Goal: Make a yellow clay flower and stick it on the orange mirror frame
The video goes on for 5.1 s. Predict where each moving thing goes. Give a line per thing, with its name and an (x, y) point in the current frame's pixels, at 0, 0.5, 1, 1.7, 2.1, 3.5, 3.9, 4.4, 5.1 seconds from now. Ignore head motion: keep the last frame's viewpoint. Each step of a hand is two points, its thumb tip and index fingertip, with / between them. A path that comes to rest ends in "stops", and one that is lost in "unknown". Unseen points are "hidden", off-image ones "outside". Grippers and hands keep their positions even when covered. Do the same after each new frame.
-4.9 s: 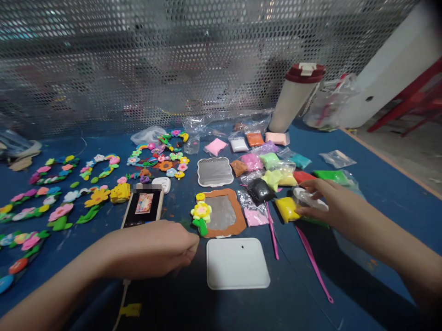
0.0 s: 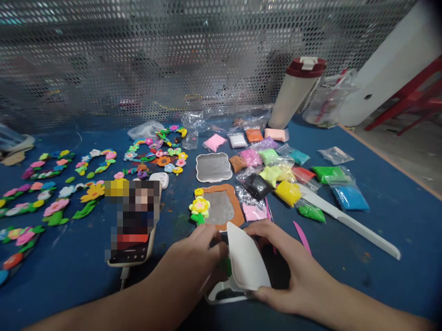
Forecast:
white plastic box with lid: (243, 265) (239, 275) (235, 275) (235, 275) (235, 275) (244, 265) (244, 269) stops
small lump of green clay: (227, 266) hidden hidden (229, 259) (222, 246) (235, 259) (237, 252) (233, 247) (236, 254)
right hand: (258, 290)/(245, 243) (251, 310)/(237, 248) (277, 223)/(262, 218) (273, 220)/(268, 221) (271, 228)/(265, 231) (271, 223)/(266, 223) (270, 218)/(266, 226) (248, 247)/(242, 251) (242, 251)/(243, 257)

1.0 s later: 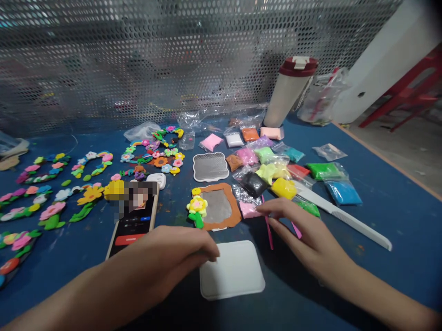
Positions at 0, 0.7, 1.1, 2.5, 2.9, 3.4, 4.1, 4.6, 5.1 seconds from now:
white plastic box with lid: (232, 270) (232, 270) (232, 270) (240, 260) (240, 264) stops
small lump of green clay: hidden (226, 256) (219, 243) (232, 255) (234, 248) (229, 243) (233, 251) (236, 236) (225, 239)
left hand: (208, 261)/(218, 263) (234, 267)/(243, 264) (226, 230)/(235, 249) (234, 253)/(247, 262) (234, 247)/(229, 254) (232, 241)/(225, 255) (236, 263)/(231, 255) (230, 241)/(231, 271) (235, 249)/(236, 261)
right hand: (272, 219)/(258, 215) (269, 217)/(264, 218) (266, 224)/(261, 227) (267, 220)/(263, 220) (267, 214)/(263, 223) (245, 243)/(238, 248) (238, 248)/(239, 253) (246, 225)/(249, 241) (245, 256)/(228, 244)

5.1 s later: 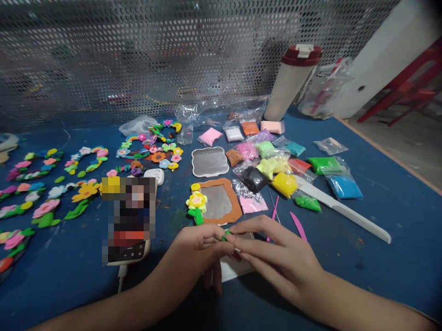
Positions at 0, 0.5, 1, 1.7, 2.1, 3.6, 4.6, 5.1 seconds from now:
small lump of green clay: (226, 235) (238, 247) (236, 239) (240, 247) (238, 239) (238, 225) (240, 240) (239, 256)
left hand: (237, 245)/(238, 257) (242, 250)/(235, 280) (244, 256)/(245, 255) (249, 261)/(250, 271) (244, 254)/(246, 226) (240, 244)/(234, 245) (239, 247)/(240, 269) (245, 274)/(240, 285)
right hand: (247, 252)/(229, 240) (242, 240)/(249, 257) (253, 232)/(252, 234) (244, 226)/(256, 251) (247, 248)/(245, 260) (256, 223)/(251, 207) (253, 219)/(253, 237) (236, 263)/(240, 263)

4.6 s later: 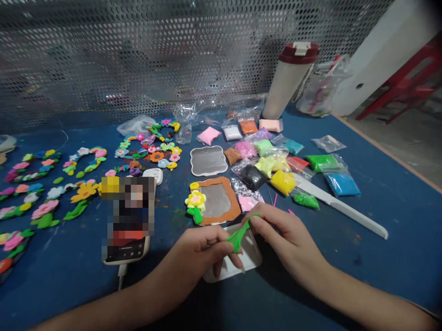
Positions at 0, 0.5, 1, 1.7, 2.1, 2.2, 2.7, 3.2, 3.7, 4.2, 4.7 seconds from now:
small lump of green clay: (238, 237) (237, 254) (242, 230) (242, 242) (242, 250) (240, 259) (243, 267) (238, 257) (233, 231) (238, 250) (236, 245)
left hand: (237, 244)/(238, 266) (243, 271)/(238, 282) (243, 258)/(249, 247) (245, 273)/(232, 292) (233, 235)/(226, 264) (242, 248)/(228, 276) (246, 282)/(236, 305) (243, 272)/(235, 284) (241, 246)/(246, 239) (248, 256)/(250, 280) (251, 264)/(250, 269)
right hand: (250, 217)/(250, 234) (234, 260)/(238, 260) (253, 224)/(254, 234) (245, 265)/(247, 276) (253, 260)/(251, 261) (243, 280)/(247, 266) (243, 262)/(250, 283) (235, 262)/(246, 263) (244, 228)/(246, 232) (243, 241)/(249, 258) (240, 250)/(240, 246)

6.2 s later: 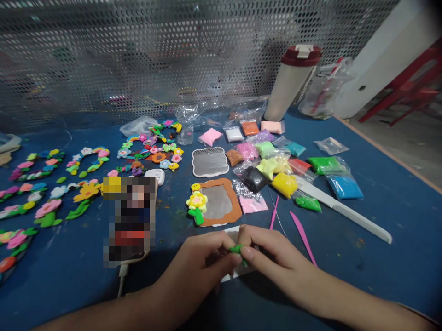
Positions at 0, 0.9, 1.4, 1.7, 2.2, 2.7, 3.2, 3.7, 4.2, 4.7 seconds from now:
small lump of green clay: (237, 250) (240, 258) (237, 231) (241, 254) (236, 240) (235, 253) (239, 258) (237, 265) (239, 242) (241, 260)
left hand: (245, 257)/(233, 275) (245, 263)/(233, 281) (237, 238)/(245, 241) (239, 253)/(236, 270) (241, 242)/(250, 239) (241, 246)/(230, 272) (244, 258)/(240, 298) (246, 267)/(250, 302) (241, 253)/(248, 225) (260, 299)/(253, 263)
right hand: (240, 249)/(254, 268) (241, 262)/(251, 281) (249, 234)/(238, 210) (245, 259)/(231, 250) (255, 251)/(241, 246) (244, 244)/(246, 257) (245, 266)/(248, 281) (233, 271)/(243, 271) (247, 262)/(256, 260) (240, 265)/(243, 280)

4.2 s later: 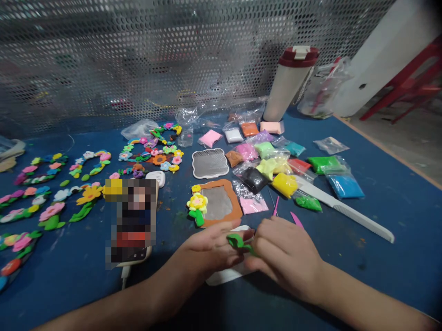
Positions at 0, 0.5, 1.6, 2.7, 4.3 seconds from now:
small lump of green clay: (238, 243) (241, 260) (229, 244) hidden (233, 251)
left hand: (241, 254)/(248, 225) (260, 299)/(253, 263) (244, 255)/(245, 273) (234, 279)/(221, 267) (231, 267)/(243, 258)
right hand: (247, 262)/(256, 261) (239, 265)/(243, 280) (241, 249)/(235, 238) (235, 256)/(228, 260) (273, 155)/(269, 150)

